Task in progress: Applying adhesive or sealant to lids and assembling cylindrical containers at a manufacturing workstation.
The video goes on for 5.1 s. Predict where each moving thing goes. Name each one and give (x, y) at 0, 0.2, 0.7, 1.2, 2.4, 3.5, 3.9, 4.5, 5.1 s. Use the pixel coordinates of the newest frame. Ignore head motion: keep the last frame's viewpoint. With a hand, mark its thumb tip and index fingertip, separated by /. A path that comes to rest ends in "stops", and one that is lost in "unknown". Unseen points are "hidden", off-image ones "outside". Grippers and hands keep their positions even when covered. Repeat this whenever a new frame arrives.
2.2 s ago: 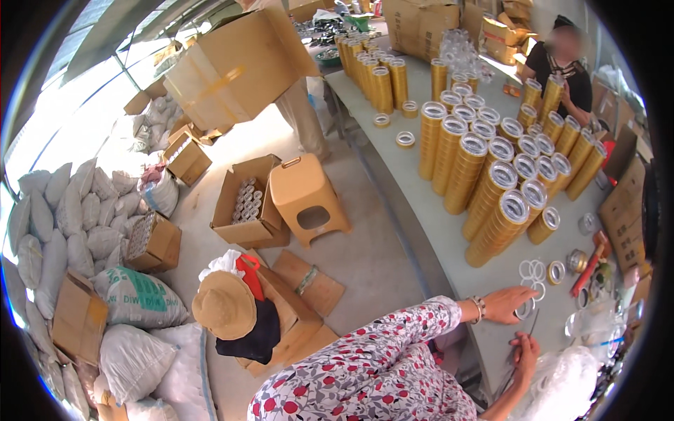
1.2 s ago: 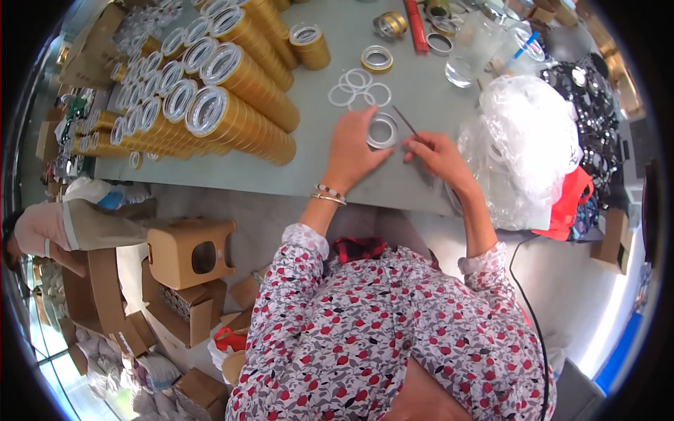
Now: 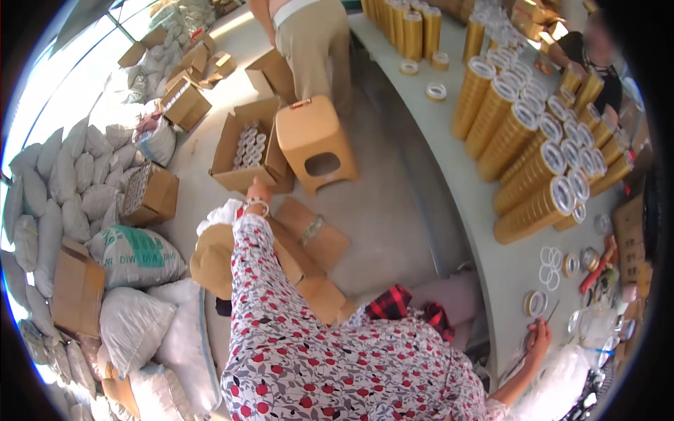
thin brown stick: (547, 321) (549, 322) (549, 324) (547, 324) (528, 307) (599, 213) (595, 222) (567, 272) (551, 324)
gold lid with silver interior: (535, 304) (535, 304) (535, 304) (535, 304) (528, 295) (588, 208) (582, 205) stops
gold lid with silver interior: (571, 265) (571, 265) (571, 265) (571, 265) (571, 265) (571, 265) (571, 265) (566, 268) (548, 296)
left hand: (266, 190)/(255, 178) (272, 196)/(264, 187) (270, 193)/(258, 177) (218, 167)/(197, 171) (501, 267)/(509, 260) (528, 273)/(534, 265) (527, 279)/(532, 270) (582, 229)/(591, 218) (580, 206)/(584, 204)
right hand: (543, 321)/(539, 320) (544, 323)/(539, 322) (545, 324)/(540, 322) (544, 323)/(540, 320) (521, 314)/(525, 305) (596, 213)/(594, 218) (588, 209)/(584, 214) (560, 274)/(562, 272) (556, 306)/(549, 305)

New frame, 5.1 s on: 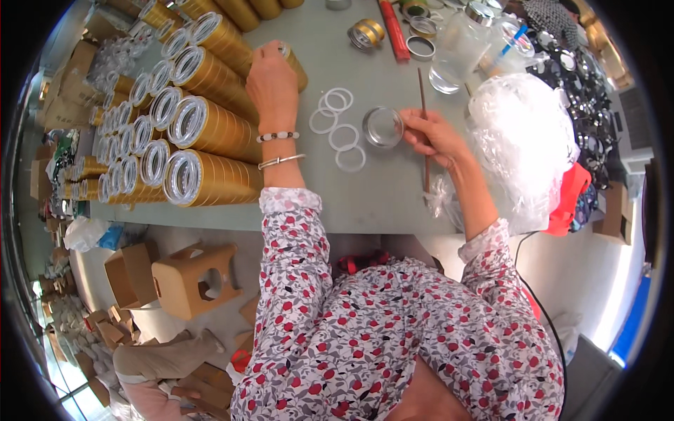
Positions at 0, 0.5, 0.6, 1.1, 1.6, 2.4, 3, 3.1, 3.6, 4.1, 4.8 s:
thin brown stick: (424, 128) (418, 126) (408, 124) (399, 141) (420, 160) (385, 158) (452, 166) (475, 159) (442, 185) (430, 206) (430, 125)
gold lid with silver interior: (383, 127) (389, 141) (385, 141) (377, 162) (382, 173) (382, 173) (382, 173) (382, 173) (379, 166) stops
white gasket ring: (351, 158) (352, 153) (351, 153) (343, 158) (382, 162) (368, 167) hidden hidden hidden hidden hidden
left hand: (279, 53)/(280, 44) (357, 167)/(353, 160) (357, 170)/(353, 165) (347, 173)/(343, 170) (383, 171)/(381, 167) (352, 159)/(353, 155) (383, 187)/(382, 171) (386, 189)/(384, 173) (379, 184)/(382, 169) (382, 180)/(380, 162) (389, 180)/(373, 153)
right hand: (403, 116)/(398, 125) (407, 126)/(405, 122) (397, 131)/(399, 127) (390, 151)/(392, 142) (391, 157)/(382, 162) (390, 174)/(389, 171) (433, 126)/(420, 144) (454, 136)/(441, 144) (428, 172)/(419, 176) (408, 187)/(403, 177) (407, 119)/(407, 146)

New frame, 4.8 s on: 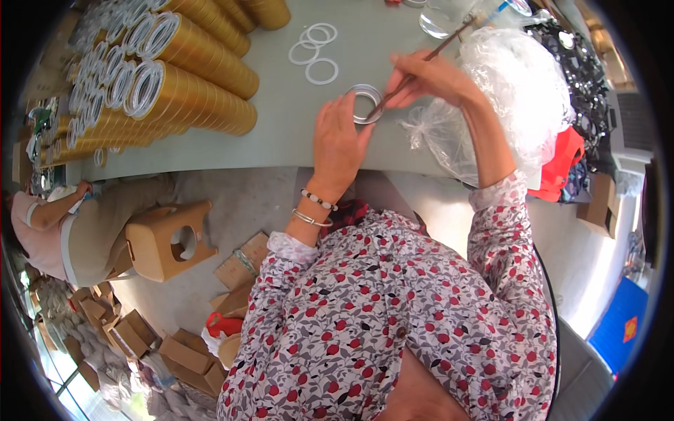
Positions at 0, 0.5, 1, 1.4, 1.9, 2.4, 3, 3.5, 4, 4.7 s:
thin brown stick: (419, 66) (421, 103) (469, 104) (406, 103) outside outside outside (415, 27) (368, 99) (365, 93)
gold lid with silver interior: (363, 104) (357, 106) (350, 105) (354, 82) outside outside stops
gold lid with silver interior: hidden hidden outside outside outside outside outside (386, 35) (365, 109) (361, 105)
white gasket ring: (321, 71) (321, 71) (321, 71) (321, 71) (321, 71) (321, 71) (321, 71) (341, 68) (335, 69) (374, 104)
left hand: (370, 127)/(354, 93) (368, 122)/(340, 82) (363, 122)/(337, 84) (368, 103)/(326, 59) (362, 114)/(352, 94) (370, 120)/(358, 101) (370, 124)/(360, 105) (341, 95)/(335, 79) (323, 89)/(320, 88) (345, 131)/(343, 127)
right hand: (393, 57)/(392, 89) (400, 81)/(379, 104) (421, 84)/(416, 101) (381, 83)/(365, 96) outside outside outside/(402, 12) (395, 28)/(403, 32) (373, 109)/(376, 107) (360, 105)/(361, 101)

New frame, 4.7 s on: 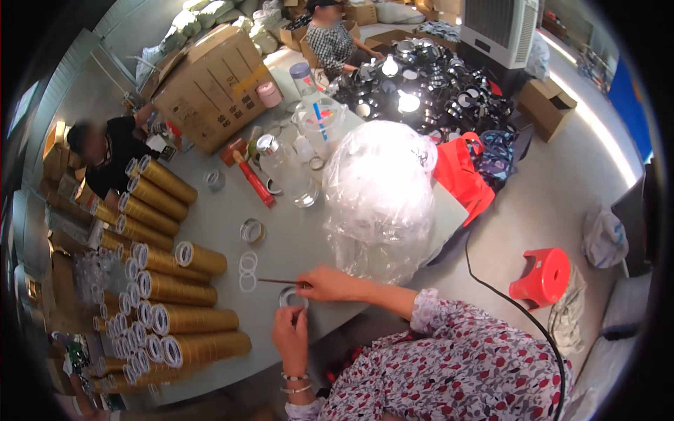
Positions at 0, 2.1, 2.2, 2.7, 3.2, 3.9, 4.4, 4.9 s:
thin brown stick: (298, 283) (359, 252) (362, 268) (363, 291) (332, 291) (342, 270) (350, 288) (338, 282)
left hand: (303, 315)/(300, 314) (303, 312)/(292, 300) (307, 309)/(295, 295) (307, 306)/(301, 293) (310, 302)/(298, 290) (315, 303)/(291, 290) (315, 299)/(283, 286) (312, 293)/(284, 280)
right hand: (299, 294)/(301, 289) (330, 260)/(325, 274) (335, 266)/(330, 279) (332, 288)/(323, 287) (305, 290)/(305, 285) (316, 282)/(311, 291) (324, 295)/(314, 293) (313, 288)/(304, 286)

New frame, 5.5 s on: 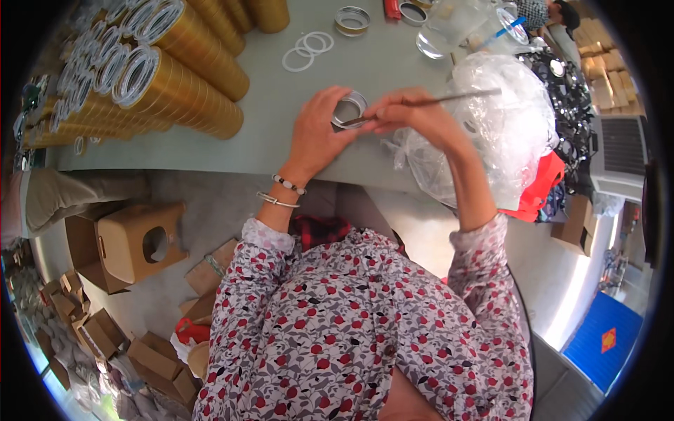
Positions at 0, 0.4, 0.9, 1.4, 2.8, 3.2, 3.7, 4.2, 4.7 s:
thin brown stick: (421, 103) (414, 100) (404, 96) (348, 143) (391, 78) (383, 57) outside (371, 13) (346, 115)
gold lid with silver interior: (349, 109) (343, 109) (344, 109) (341, 110) (355, 100) (367, 79) outside outside outside
gold lid with silver interior: (352, 21) (352, 21) (352, 21) (352, 21) (352, 21) (352, 21) (352, 21) (372, 22) (354, 106)
left hand: (358, 128)/(348, 92) (352, 129)/(339, 88) (359, 125)/(342, 86) (354, 120)/(339, 86) (346, 117)/(330, 83) (356, 122)/(342, 88) (367, 124)/(357, 97) (363, 128)/(353, 103) (312, 79)/(307, 66)
right hand: (381, 111)/(369, 115) (365, 127)/(364, 122) (367, 113)/(360, 118) (349, 121)/(352, 115) (367, 77)/(366, 86) (376, 69)/(380, 68) outside (377, 29)/(374, 22) (358, 127)/(358, 117)

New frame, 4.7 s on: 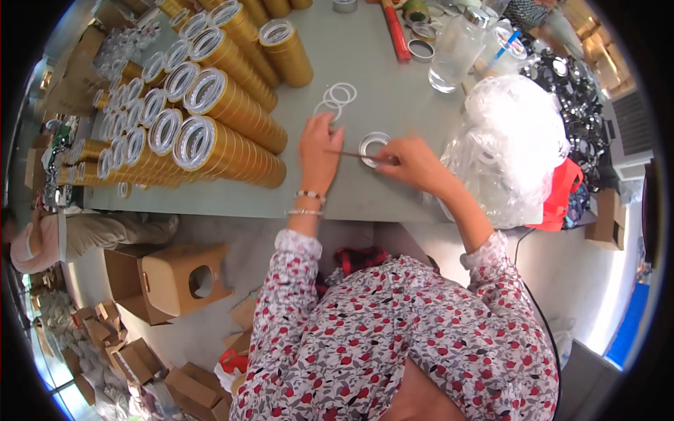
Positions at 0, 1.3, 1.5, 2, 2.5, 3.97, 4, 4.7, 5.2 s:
thin brown stick: (371, 158) (442, 151) (467, 154) (440, 194) (465, 215) (435, 156) (437, 155) (429, 160) (411, 117)
white gasket ring: (327, 112) (365, 151) hidden hidden hidden hidden hidden hidden hidden
left hand: (338, 128)/(332, 117) (366, 160)/(362, 158) (368, 174)/(373, 151) (365, 171)/(369, 152) (370, 164)/(373, 144) (375, 164)/(364, 134) (375, 164)/(363, 134) (377, 165)/(359, 129) (381, 165)/(363, 130)
right hand: (382, 168)/(381, 159) (424, 153)/(412, 160) (449, 156)/(427, 169) (422, 175)/(423, 181) (434, 182)/(429, 165) (393, 147)/(377, 150) (395, 148)/(380, 151) (386, 153)/(373, 155) (387, 141)/(394, 149)

